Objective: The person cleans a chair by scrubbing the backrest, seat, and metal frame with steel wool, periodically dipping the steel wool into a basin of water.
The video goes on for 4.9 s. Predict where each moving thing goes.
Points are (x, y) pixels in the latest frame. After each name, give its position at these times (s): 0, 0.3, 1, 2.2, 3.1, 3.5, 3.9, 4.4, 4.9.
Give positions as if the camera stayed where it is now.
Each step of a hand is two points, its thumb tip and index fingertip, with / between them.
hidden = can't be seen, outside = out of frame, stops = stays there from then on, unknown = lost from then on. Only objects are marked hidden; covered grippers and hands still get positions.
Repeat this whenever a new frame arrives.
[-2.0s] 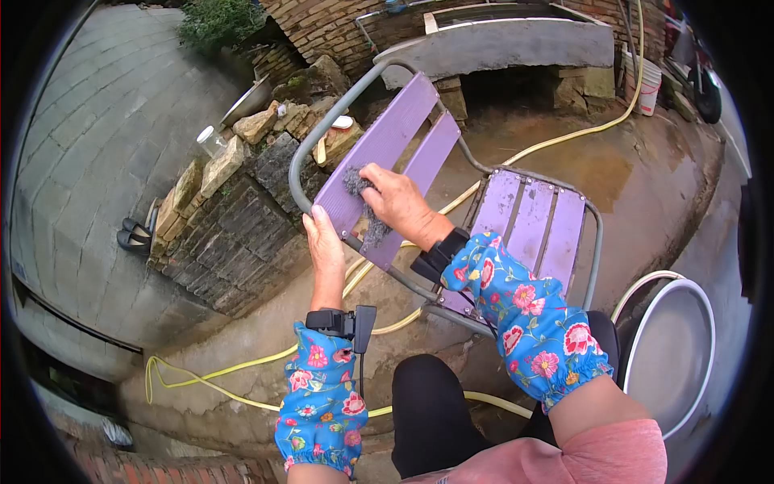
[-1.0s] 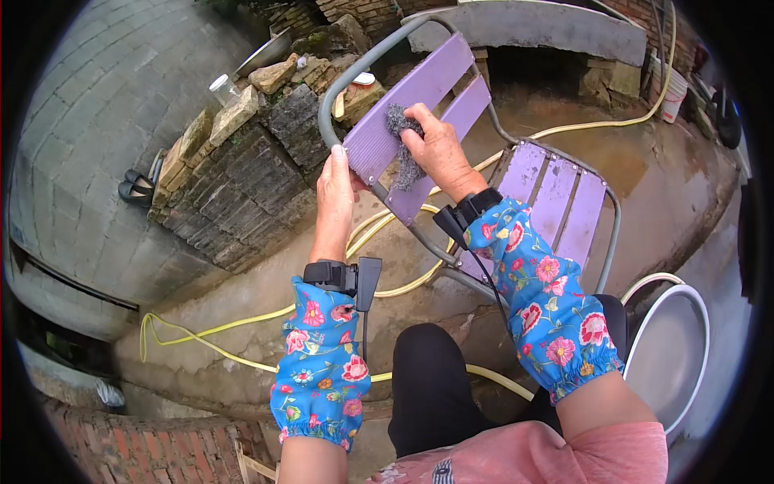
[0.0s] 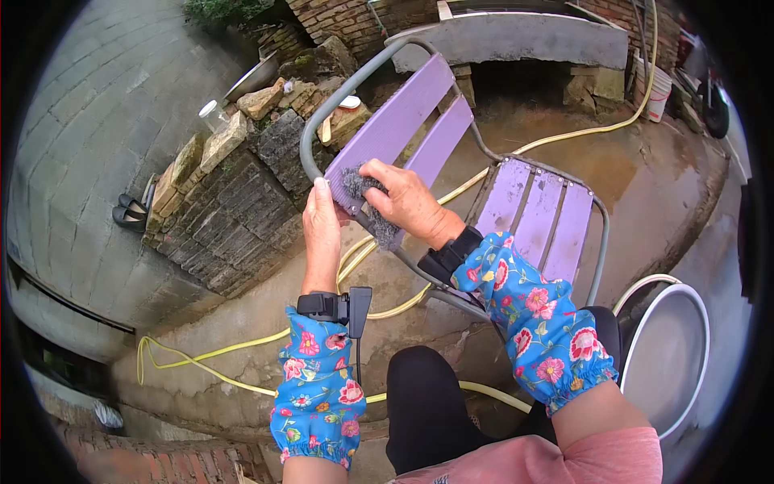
grey steel wool scrubber: (362, 191) (348, 202) (407, 98) (438, 73) (436, 81) (443, 74) (446, 82) (661, 244) (643, 366)
left hand: (315, 176)/(338, 180) (314, 179)/(337, 183) (328, 178)/(327, 179) (343, 191)/(319, 186) (345, 192)/(322, 187) (347, 192)/(323, 187) (345, 191)/(322, 188) (345, 187)/(324, 185) (348, 183)/(328, 182)
right hand: (371, 191)/(366, 171) (361, 204)/(353, 186) (410, 93)/(412, 78) (441, 73)/(440, 64) (436, 80)/(441, 77) (445, 76)/(447, 72) (451, 79)/(451, 80) (663, 233)/(661, 223) (650, 359)/(649, 353)

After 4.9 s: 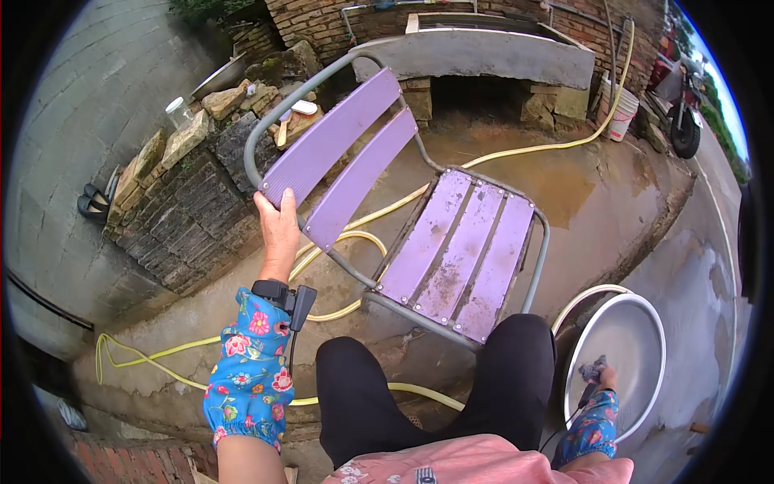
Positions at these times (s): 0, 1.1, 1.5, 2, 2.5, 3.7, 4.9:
grey steel wool scrubber: (593, 371) (327, 134) (341, 134) (367, 98) (389, 83) (255, 141) (259, 138)
left hand: (286, 188)/(271, 186) (291, 201)/(285, 185) (262, 194)/(285, 193) (280, 180)/(287, 182) (288, 182)/(293, 184) stops
right hand: (600, 365)/(599, 359) (329, 134)/(326, 118) (345, 141)/(342, 124) (373, 101)/(374, 89) (391, 81)/(392, 70) (270, 136)/(245, 131) (278, 138)/(249, 130)

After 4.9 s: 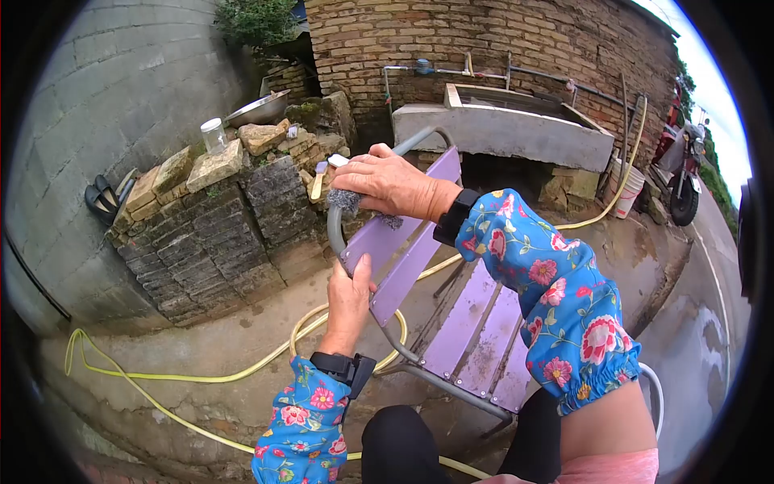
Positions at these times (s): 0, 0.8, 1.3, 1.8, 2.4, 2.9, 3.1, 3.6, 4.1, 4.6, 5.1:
grey steel wool scrubber: (346, 200) (377, 172) (394, 157) (429, 131) (438, 130) (409, 144) (438, 129) (448, 135) (450, 136) (462, 136) (449, 142)
right hand: (364, 204)/(338, 188) (389, 177)/(369, 160) (409, 163)/(389, 146) (434, 140)/(428, 123) (434, 140)/(436, 129) (422, 153)/(409, 135) (435, 140)/(437, 129) (441, 142)/(445, 136) (451, 139)/(455, 127) (466, 140)/(467, 129) (457, 146)/(445, 141)

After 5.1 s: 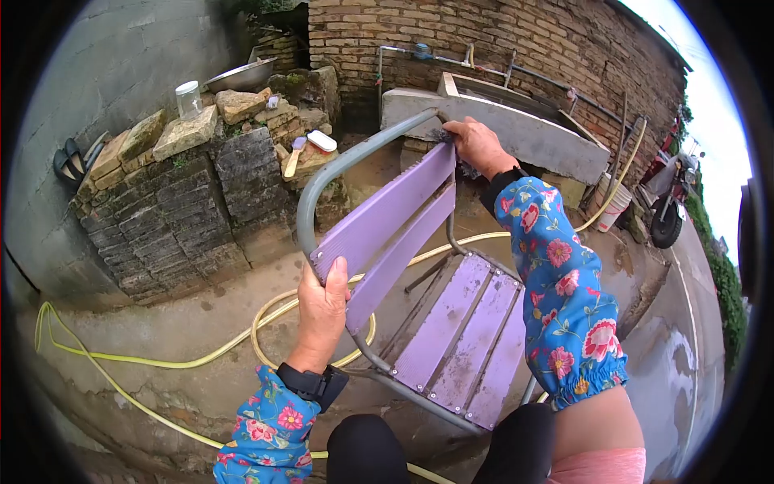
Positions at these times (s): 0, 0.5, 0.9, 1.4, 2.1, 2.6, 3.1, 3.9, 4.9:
grey steel wool scrubber: (450, 131) (340, 228) (375, 199) (444, 136) (426, 195) (394, 220) (347, 278) (328, 275) (385, 217)
left hand: (341, 258)/(341, 251) (339, 259)/(339, 252) (337, 259)/(335, 257) (343, 257)/(339, 251) (322, 254)/(332, 253) (318, 254)/(330, 250) (315, 254)/(329, 246) (294, 258)/(336, 237) (338, 268)/(322, 259)
right hand: (458, 137)/(445, 129) (366, 240)/(350, 220) (387, 199)/(372, 189) (453, 137)/(445, 127) (426, 196)/(434, 189) (396, 231)/(404, 219) (366, 276)/(370, 262) (348, 285)/(350, 268) (393, 228)/(398, 213)

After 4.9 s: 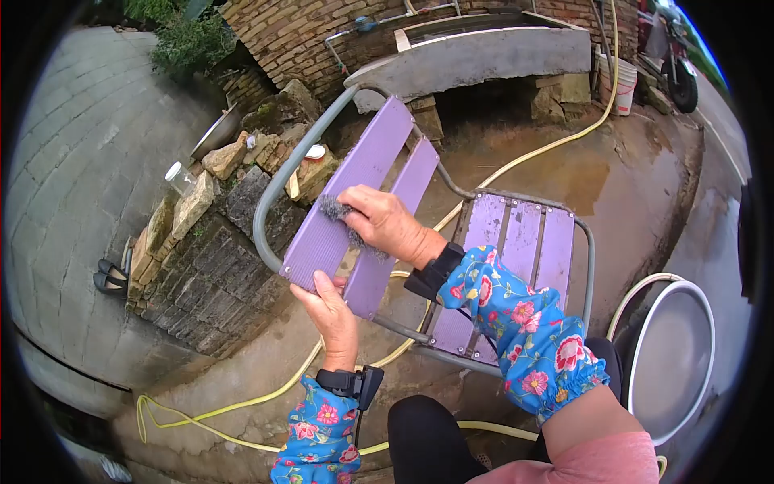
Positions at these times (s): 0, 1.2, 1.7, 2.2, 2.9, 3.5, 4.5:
grey steel wool scrubber: (337, 212) (375, 239) (389, 224) (413, 208) (380, 275) (380, 259) (391, 190)
right hand: (351, 218)/(347, 203) (385, 247)/(382, 230) (396, 230)/(395, 215) (414, 211)/(416, 199) (386, 279)/(386, 266) (384, 264)/(383, 251) (398, 189)/(388, 182)

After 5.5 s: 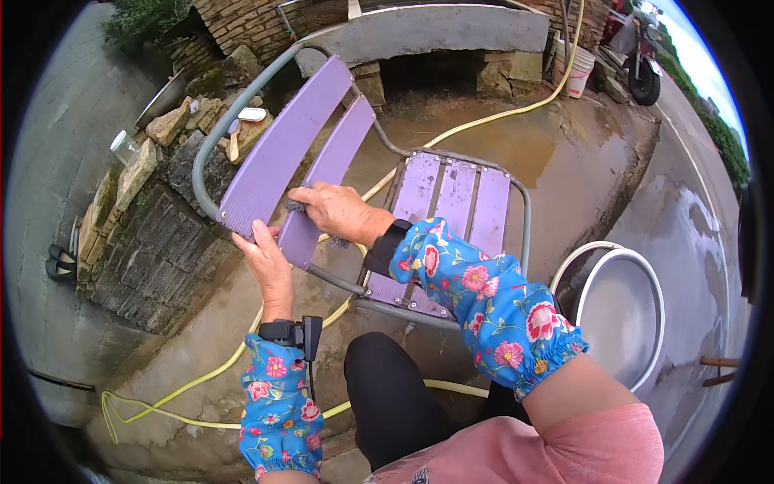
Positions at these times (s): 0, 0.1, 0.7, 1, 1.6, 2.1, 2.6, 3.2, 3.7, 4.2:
grey steel wool scrubber: (296, 204) (320, 222) (599, 359) (605, 276) (439, 125) (607, 357) (562, 220) (413, 176) (604, 343) (555, 202)
left hand: (257, 222)/(246, 218) (256, 220)/(249, 217) (262, 222)/(253, 225) (264, 222)/(253, 225) (259, 225)/(261, 220) (261, 223)/(262, 221) (240, 218)/(250, 219) (281, 235)/(274, 230) (328, 283)/(321, 287) (418, 274)/(393, 258)
right hand: (312, 207)/(294, 197) (348, 218)/(330, 206) (603, 351)/(602, 349) (605, 270)/(598, 258) (438, 118)/(424, 102) (604, 347)/(603, 349) (565, 214)/(550, 188) (412, 172)/(398, 149) (604, 329)/(606, 322) (560, 195)/(548, 176)

